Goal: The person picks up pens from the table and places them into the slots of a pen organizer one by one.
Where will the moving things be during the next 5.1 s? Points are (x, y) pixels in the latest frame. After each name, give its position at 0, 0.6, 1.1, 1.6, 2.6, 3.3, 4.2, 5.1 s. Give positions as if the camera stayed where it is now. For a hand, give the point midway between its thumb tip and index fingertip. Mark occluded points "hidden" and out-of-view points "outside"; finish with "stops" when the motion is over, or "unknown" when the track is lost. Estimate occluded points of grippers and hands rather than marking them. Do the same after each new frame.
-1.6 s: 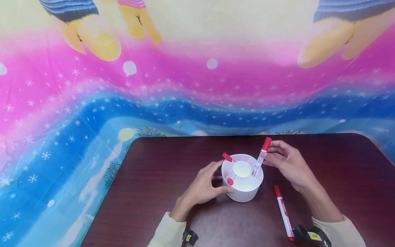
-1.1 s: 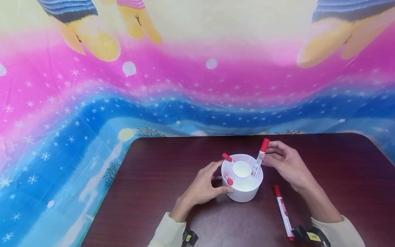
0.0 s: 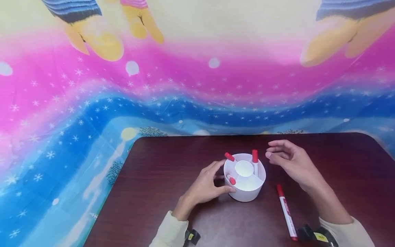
white marker with red cap: (286, 212) (286, 212) (286, 212) (286, 212) (286, 212) (287, 213) (283, 206) (282, 188)
right hand: (270, 150) (281, 156) (287, 161) (289, 170) (296, 193) (285, 199) (282, 195) (282, 177)

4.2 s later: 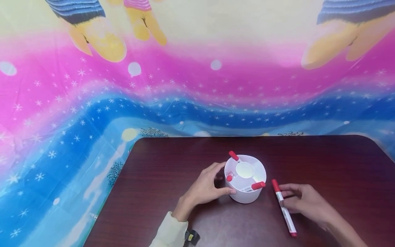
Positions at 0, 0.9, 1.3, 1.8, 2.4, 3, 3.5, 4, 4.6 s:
white marker with red cap: (284, 207) (283, 189) (279, 181) (277, 173) (278, 165) (277, 159) (276, 158) (271, 161) (268, 162)
right hand: (283, 196) (283, 178) (280, 171) (279, 162) (281, 153) (281, 148) (279, 149) (275, 152) (271, 155)

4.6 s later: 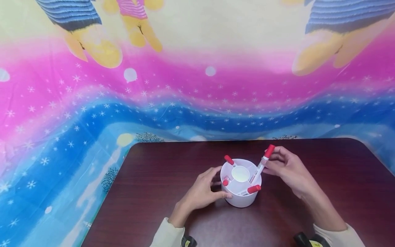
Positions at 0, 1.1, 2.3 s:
white marker with red cap: (262, 165) (260, 166) (254, 173)

